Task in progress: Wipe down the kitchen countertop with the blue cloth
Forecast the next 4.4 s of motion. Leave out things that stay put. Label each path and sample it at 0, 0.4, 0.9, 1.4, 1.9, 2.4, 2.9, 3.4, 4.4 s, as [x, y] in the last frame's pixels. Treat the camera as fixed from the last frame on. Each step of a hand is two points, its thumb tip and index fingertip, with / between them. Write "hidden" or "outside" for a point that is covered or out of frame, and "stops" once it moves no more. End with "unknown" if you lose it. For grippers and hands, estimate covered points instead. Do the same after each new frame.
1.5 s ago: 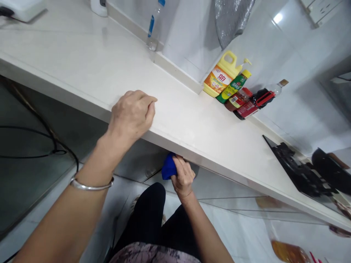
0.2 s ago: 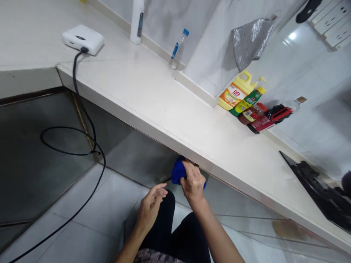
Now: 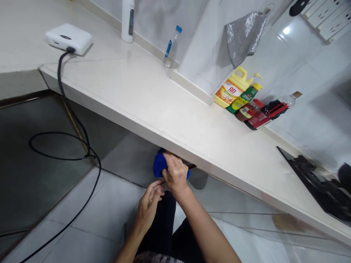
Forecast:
blue cloth: [161, 165] [140, 169] [156, 211] [148, 151] [139, 146] [95, 123] [77, 114] [126, 139] [183, 169]
left hand: [159, 188]/[160, 183] [137, 193]/[141, 182] [147, 199]/[147, 194] [154, 153]/[137, 141] [144, 153]/[137, 136] [103, 129]/[93, 113] [88, 122]/[75, 104] [131, 146]/[122, 129] [183, 179]/[184, 160]
right hand: [168, 168]/[162, 153] [139, 166]/[142, 155] [179, 187]/[178, 175] [221, 146]/[216, 140] [220, 150]/[216, 142] [218, 149]/[216, 142] [218, 147]/[215, 141] [217, 146]/[214, 142] [222, 145]/[215, 142]

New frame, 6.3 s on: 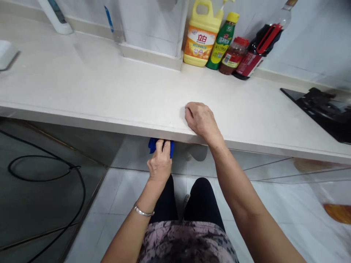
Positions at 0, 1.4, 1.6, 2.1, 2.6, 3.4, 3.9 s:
blue cloth: [162, 147] [182, 163] [196, 176] [207, 168] [199, 162] [165, 157] [206, 155]
left hand: [164, 154]/[168, 139] [182, 155]/[175, 146] [198, 164]/[190, 156] [203, 157]/[197, 153] [197, 151]/[192, 149] [166, 156]/[160, 153] unknown
right hand: [188, 110]/[185, 113] [214, 170]/[209, 161] [205, 170]/[198, 161] [216, 159]/[226, 150] [208, 149]/[208, 144] [169, 145]/[171, 139] [210, 151]/[206, 142]

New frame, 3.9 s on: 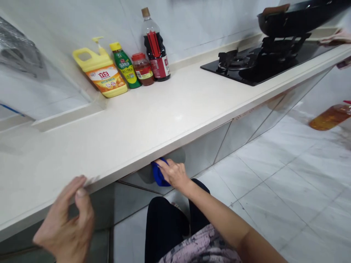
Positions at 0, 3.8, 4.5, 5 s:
blue cloth: [160, 173] [167, 170] [220, 135] [245, 119]
right hand: [161, 167]/[155, 160] [164, 159]/[165, 151] [222, 124]/[222, 120] [259, 108]/[257, 107]

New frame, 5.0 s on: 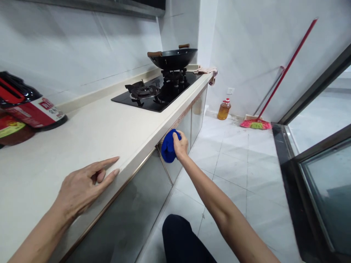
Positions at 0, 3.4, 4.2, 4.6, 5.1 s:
blue cloth: [169, 146] [190, 118] [172, 144] [159, 165] [134, 204]
right hand: [174, 134]/[174, 132] [190, 106]/[190, 106] [169, 131]/[169, 132] [157, 150]/[156, 149] [132, 186]/[136, 179]

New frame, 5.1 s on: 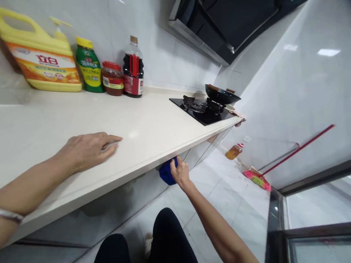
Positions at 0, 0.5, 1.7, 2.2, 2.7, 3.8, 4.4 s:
blue cloth: [167, 172] [128, 193] hidden hidden hidden [138, 195] [86, 237]
left hand: [116, 145]/[121, 140] [115, 146]/[120, 140] [108, 143]/[113, 140] [108, 145]/[117, 142] stops
right hand: [174, 160]/[174, 157] [130, 193]/[136, 174] unknown

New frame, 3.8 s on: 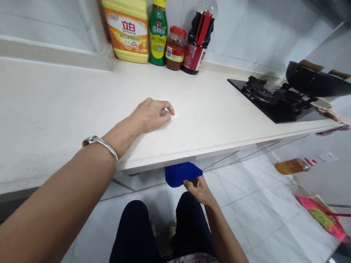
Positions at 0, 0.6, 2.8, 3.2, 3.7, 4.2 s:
blue cloth: [182, 174] [139, 187] [238, 153] [213, 159] [239, 153] [242, 155]
left hand: [167, 116]/[172, 116] [166, 117]/[173, 116] [163, 112]/[163, 111] [163, 111]/[162, 110] [163, 110]/[162, 110] [165, 111]/[165, 111]
right hand: [183, 180]/[184, 179] [129, 192]/[144, 197] [246, 150]/[239, 150] [215, 157]/[213, 165] [246, 145]/[242, 150] [250, 147]/[250, 151]

